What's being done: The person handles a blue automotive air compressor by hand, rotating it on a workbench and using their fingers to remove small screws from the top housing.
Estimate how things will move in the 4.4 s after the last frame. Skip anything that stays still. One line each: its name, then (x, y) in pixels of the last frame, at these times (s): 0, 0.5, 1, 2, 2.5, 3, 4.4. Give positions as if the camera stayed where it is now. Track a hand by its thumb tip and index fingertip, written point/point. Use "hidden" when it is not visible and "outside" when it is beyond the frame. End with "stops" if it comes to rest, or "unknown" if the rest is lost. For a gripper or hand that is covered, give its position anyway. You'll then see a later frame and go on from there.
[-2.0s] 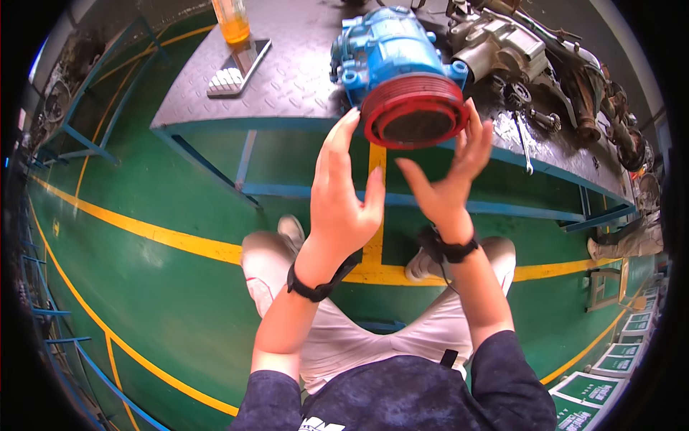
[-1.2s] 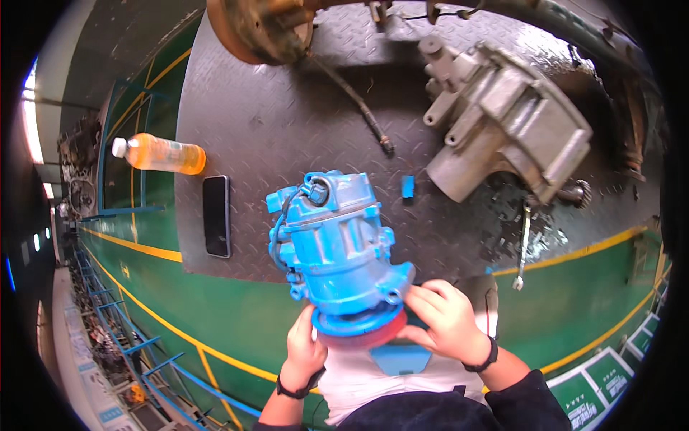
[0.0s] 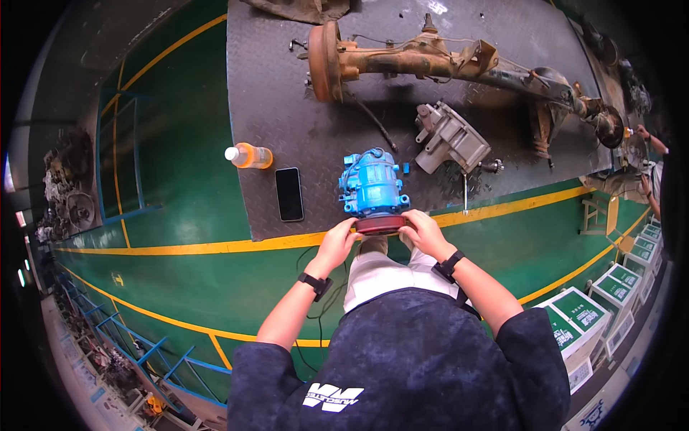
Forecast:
blue air compressor with red pulley: (374, 190) (373, 188) (381, 199) (393, 187) (398, 187) (397, 186) (393, 191)
left hand: (357, 229)/(355, 214) (346, 181)/(348, 185) (357, 188)/(357, 196) (390, 215)/(366, 178) (394, 207)/(375, 181) (386, 203)/(373, 186) (388, 206)/(373, 185)
right hand: (400, 226)/(404, 214) (391, 162)/(396, 171) (400, 167)/(407, 182) (422, 159)/(420, 168) (409, 207)/(410, 144) (410, 205)/(408, 141) (419, 202)/(381, 154)

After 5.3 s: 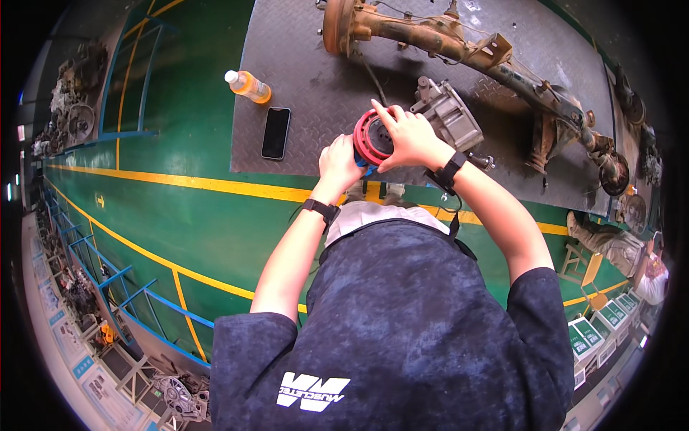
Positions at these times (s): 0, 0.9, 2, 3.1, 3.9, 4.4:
right hand: (386, 165)/(373, 99) (401, 160)/(402, 97) (396, 168)/(393, 99) (400, 148)/(390, 115) (399, 148)/(391, 117) (412, 125)/(415, 112)

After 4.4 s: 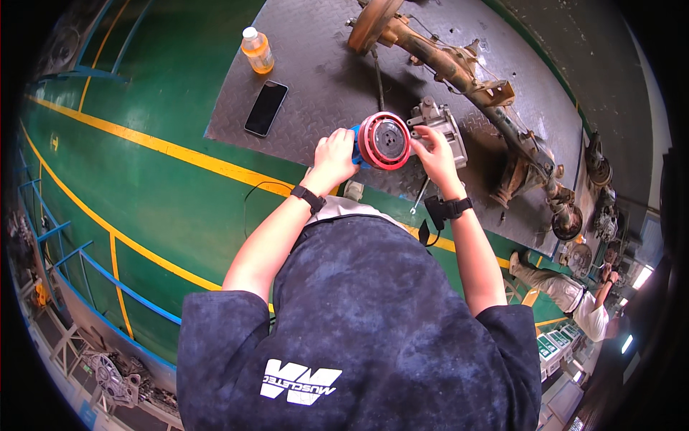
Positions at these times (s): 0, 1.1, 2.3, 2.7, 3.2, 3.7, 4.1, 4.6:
left hand: (358, 157)/(353, 135) (365, 126)/(363, 115) (367, 119)/(367, 108) (364, 120)/(366, 108) (364, 120)/(365, 107) (363, 125)/(363, 106) (366, 140)/(357, 119) (348, 164)/(340, 131)
right hand: (412, 138)/(416, 126) (431, 137)/(423, 135) (397, 143)/(396, 133) (398, 140)/(395, 133) (398, 144)/(394, 140) (398, 144)/(393, 140) (400, 133)/(395, 135) (394, 116)/(393, 117)

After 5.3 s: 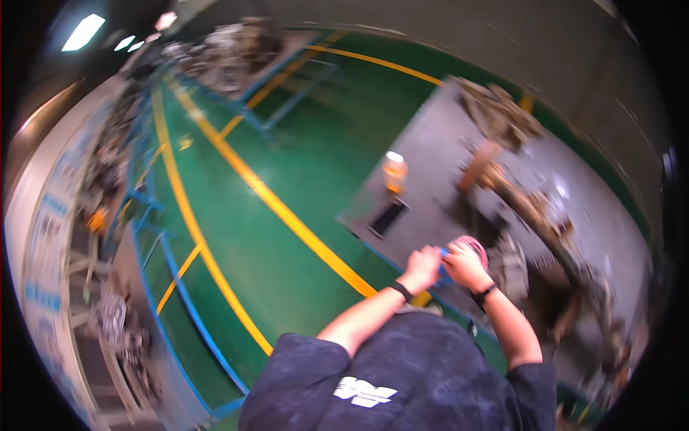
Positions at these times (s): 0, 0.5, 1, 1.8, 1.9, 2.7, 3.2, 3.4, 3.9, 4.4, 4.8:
left hand: (437, 268)/(437, 254) (439, 273)/(436, 246) (440, 273)/(439, 252) (439, 275)/(438, 253) (438, 276)/(437, 254) (435, 274)/(434, 252) (430, 271)/(440, 245) (429, 270)/(439, 243) (433, 251)/(440, 233) (437, 219)/(436, 223) (437, 218)/(436, 219)
right hand: (445, 262)/(447, 261) (464, 304)/(463, 298) (472, 269)/(492, 264) (458, 243)/(470, 236) (457, 243)/(469, 236) (458, 409)/(463, 409) (447, 404)/(449, 405) (451, 403)/(454, 402) (431, 408)/(430, 407) (399, 409)/(396, 407) (400, 407)/(398, 405)

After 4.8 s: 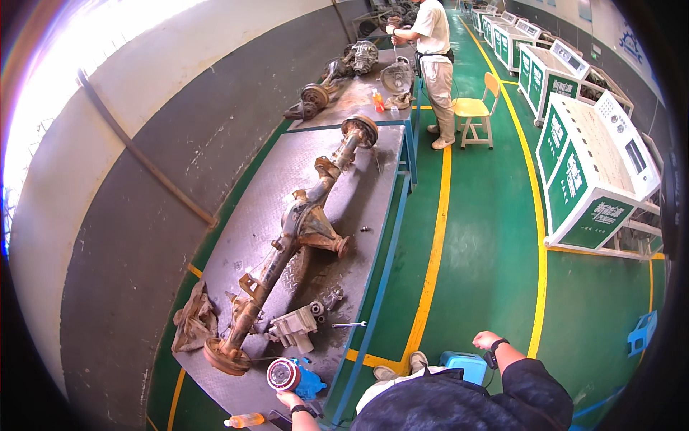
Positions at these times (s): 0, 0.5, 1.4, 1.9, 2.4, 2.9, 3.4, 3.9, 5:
right hand: (472, 340)/(473, 341) (466, 341)/(468, 343) (455, 340)/(457, 339) (449, 341)/(451, 342) stops

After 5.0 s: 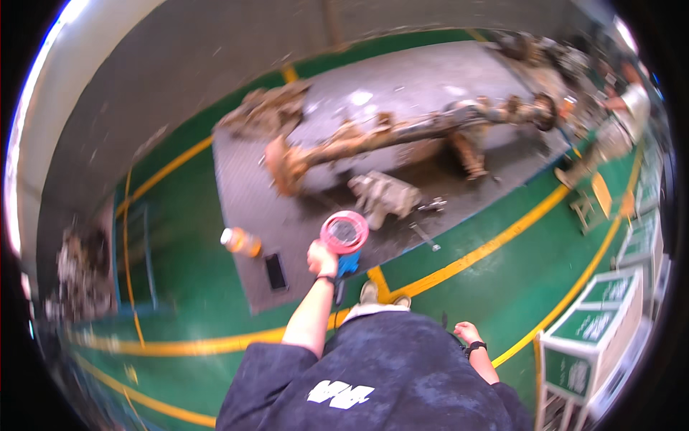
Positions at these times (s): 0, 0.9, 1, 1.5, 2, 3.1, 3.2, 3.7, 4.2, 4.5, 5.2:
left hand: (321, 237)/(323, 241) (284, 263)/(264, 260) (284, 263)/(265, 258) (286, 265)/(267, 258) (277, 273)/(251, 277) (279, 276)/(253, 275) (283, 275)/(257, 273) (290, 269)/(265, 269) (286, 266)/(263, 262) (286, 267)/(264, 258) (297, 267)/(284, 260)
right hand: (455, 324)/(454, 324) (474, 314)/(474, 311) (473, 318)/(473, 315) (470, 318)/(470, 316) (467, 315)/(467, 313) (468, 319)/(469, 316) (469, 319)/(470, 315) (476, 319)/(476, 317) (471, 308)/(472, 304) (486, 296)/(478, 296) (464, 311)/(461, 312)

